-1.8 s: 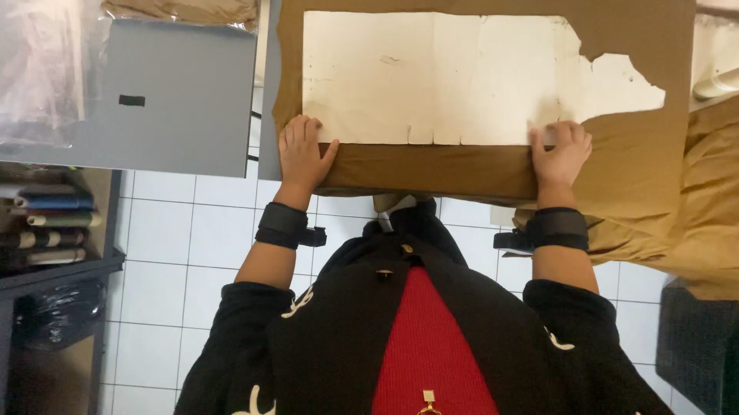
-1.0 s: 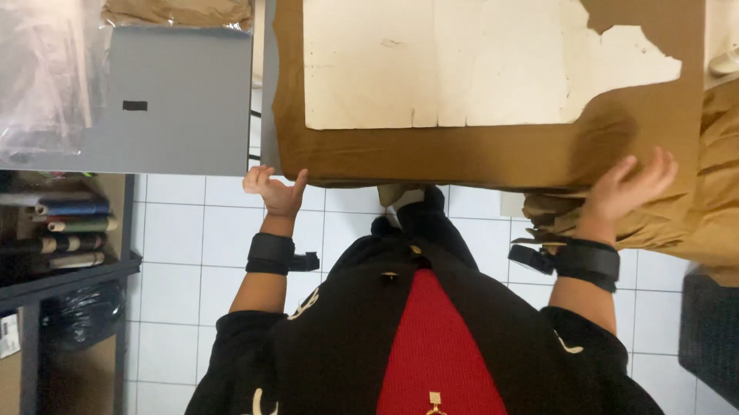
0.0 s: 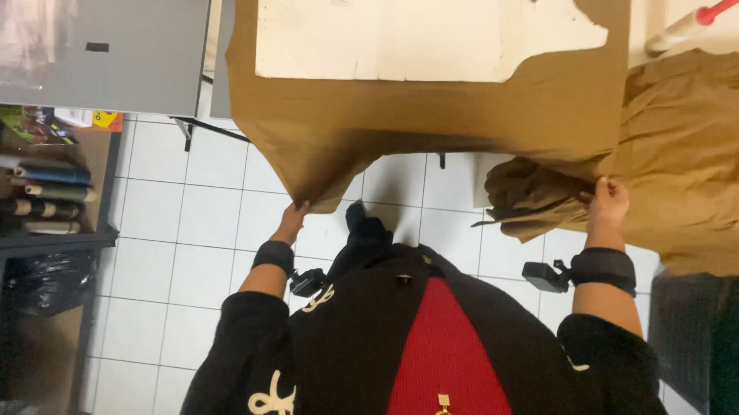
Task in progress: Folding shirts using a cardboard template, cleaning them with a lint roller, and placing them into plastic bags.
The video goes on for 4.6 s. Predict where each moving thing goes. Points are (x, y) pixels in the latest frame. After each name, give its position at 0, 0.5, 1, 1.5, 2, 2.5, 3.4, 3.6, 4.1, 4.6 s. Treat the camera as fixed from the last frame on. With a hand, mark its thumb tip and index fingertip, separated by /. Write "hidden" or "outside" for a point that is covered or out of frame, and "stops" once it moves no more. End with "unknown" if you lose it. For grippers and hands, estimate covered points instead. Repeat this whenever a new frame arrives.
brown long-sleeved shirt: (433, 104) (436, 101) (416, 62) (410, 39) (399, 70) (388, 53) (366, 34) (374, 28) (382, 32) (382, 40)
left hand: (308, 200)/(307, 198) (229, 146)/(218, 142) outside outside (212, 112)/(182, 100) (212, 126)/(189, 119) (250, 79)/(250, 66) (259, 88)/(246, 58) (264, 82)/(244, 49) (266, 84)/(248, 53)
right hand: (606, 172)/(606, 174) (659, 111)/(676, 110) outside (536, 74)/(560, 45) (517, 113)/(546, 93) (361, 82)/(356, 68) outside (499, 14)/outside (500, 56)/(495, 23) (565, 0)/outside

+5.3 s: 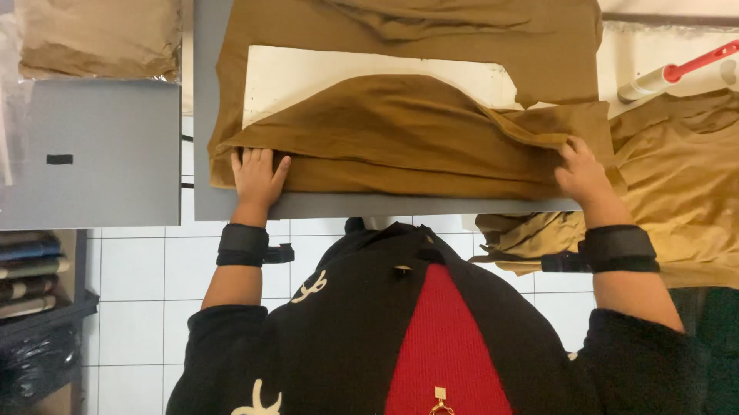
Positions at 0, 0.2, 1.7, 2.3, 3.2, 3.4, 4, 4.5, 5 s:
brown long-sleeved shirt: (410, 110) (410, 113) (394, 109) (394, 109) (393, 60) (382, 44) (371, 90) (373, 97) (377, 97)
left hand: (290, 158)/(270, 143) (294, 164)/(270, 146) (249, 187)/(238, 187) (247, 26)/(237, 23) outside outside (121, 213)/(118, 205) (282, 231)/(284, 225) (287, 218)/(290, 213)
right hand: (556, 169)/(553, 145) (544, 140)/(549, 117) (564, 176)/(587, 154) (560, 101)/(569, 80) outside outside (562, 137)/(558, 131) (325, 212)/(284, 170) (322, 213)/(318, 202)

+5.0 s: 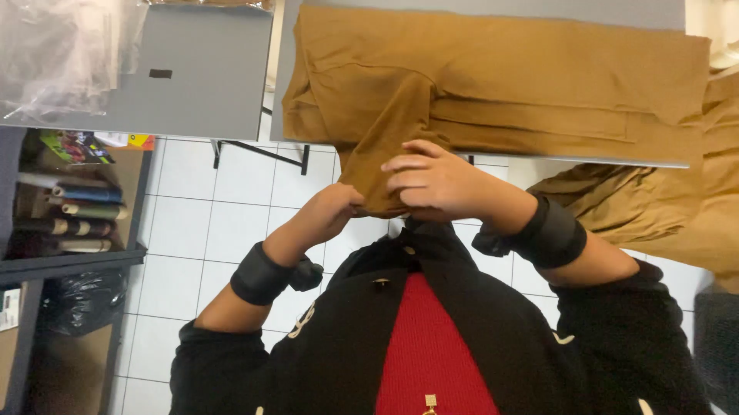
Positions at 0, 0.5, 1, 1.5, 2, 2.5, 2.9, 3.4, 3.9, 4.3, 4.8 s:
brown long-sleeved shirt: (485, 86) (495, 87) (489, 88) (500, 83) (495, 78) (492, 78) (486, 87) stops
lint roller with red handle: outside outside outside outside outside outside outside outside outside (541, 136) (702, 136)
left hand: (360, 212)/(365, 207) (369, 181)/(384, 175) (361, 178)/(376, 172) (341, 158)/(356, 144) (326, 90)/(324, 87) (332, 70)/(321, 56) (313, 79)/(307, 71) (348, 102)/(344, 67) (337, 112)/(317, 64) (340, 122)/(324, 80) (336, 123)/(323, 82)
right hand: (408, 214)/(406, 202) (470, 243)/(466, 231) (510, 270)/(516, 244) (591, 265)/(587, 244) (694, 73)/(690, 83) (624, 95)/(633, 74) (652, 103)/(626, 81) outside outside (557, 171)/(563, 162) (670, 172)/(673, 170)

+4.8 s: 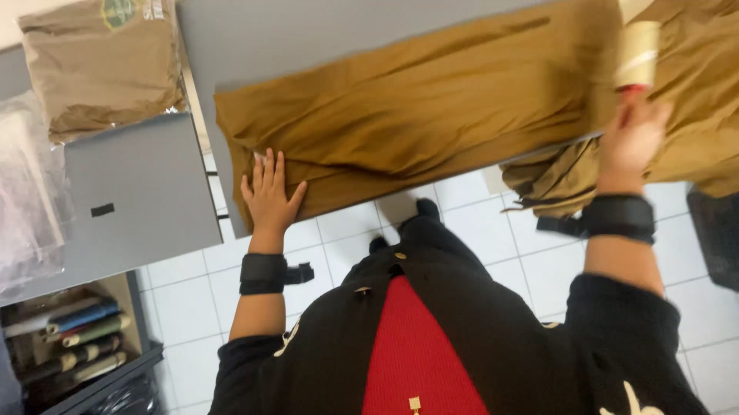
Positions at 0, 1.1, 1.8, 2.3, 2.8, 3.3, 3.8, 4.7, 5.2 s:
lint roller with red handle: (634, 71) (619, 33) (603, 85) (480, 71) (420, 132) (496, 123) (671, 69) outside outside
left hand: (305, 184)/(279, 154) (310, 195)/(286, 163) (304, 188)/(278, 157) (318, 167)/(293, 135) (325, 155)/(299, 125) (326, 159)/(302, 128) (319, 168)/(293, 134) (308, 190)/(286, 164) (254, 144)/(251, 142)
right hand: (619, 114)/(621, 112) (629, 57)/(634, 45) (604, 123)/(608, 108) (504, 110)/(502, 92) (456, 167)/(449, 151) (503, 167)/(503, 151) (672, 92)/(672, 89) outside (592, 68)/(602, 35)

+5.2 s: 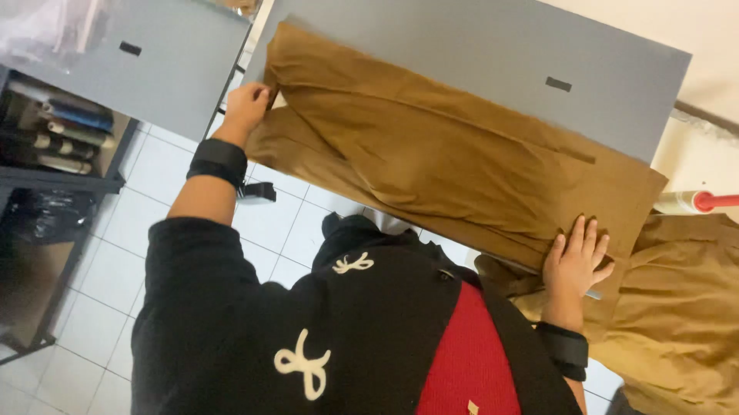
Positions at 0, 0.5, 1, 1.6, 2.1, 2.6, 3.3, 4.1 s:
brown long-sleeved shirt: (450, 156) (450, 156) (450, 156) (450, 156) (450, 156) (450, 156) (450, 156) (442, 210)
white cardboard template: hidden hidden hidden (191, 51) outside (213, 99) stops
left hand: (268, 90)/(268, 87) (278, 109)/(268, 104) (288, 103)/(275, 101) (159, 44)/(148, 42) outside (51, 23)/outside (285, 180)/(285, 129) (338, 185)/(329, 152)
right hand: (560, 236)/(583, 217) (552, 226)/(575, 207) (557, 226)/(576, 208) (548, 216)/(569, 198) unknown

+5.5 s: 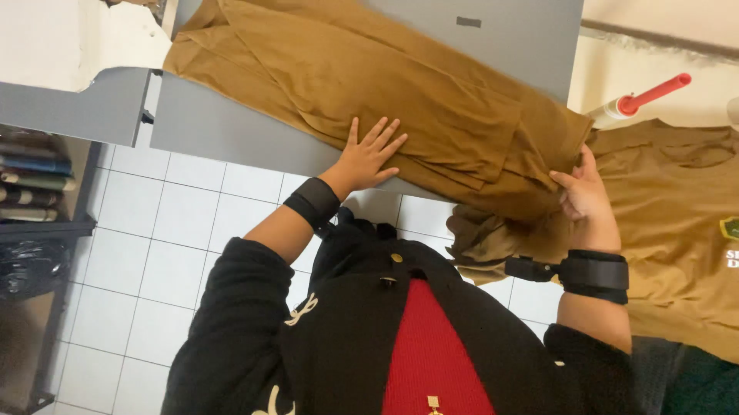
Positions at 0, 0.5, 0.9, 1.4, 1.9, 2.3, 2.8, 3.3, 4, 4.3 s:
brown long-sleeved shirt: (387, 98) (380, 76) (328, 59) (320, 65) (328, 70) (330, 69) (318, 72) (318, 74) (302, 74) (293, 63)
left hand: (396, 173)/(403, 137) (356, 149)/(352, 107) (334, 136)/(319, 92) (331, 150)/(337, 130) (330, 150)/(331, 136) (331, 150)/(330, 136) (333, 167)/(332, 122) (328, 159)/(336, 131) (276, 124)/(283, 117) (266, 118)/(274, 113)
right hand: (555, 175)/(577, 143) (567, 89)/(611, 29) (402, 74)/(424, 33) (402, 196)/(395, 164) (473, 78)/(481, 74) (482, 86)/(503, 85) (433, 119)/(432, 122) (402, 70)/(449, 5) (320, 35)/(339, 14) (352, 24)/(366, 24)

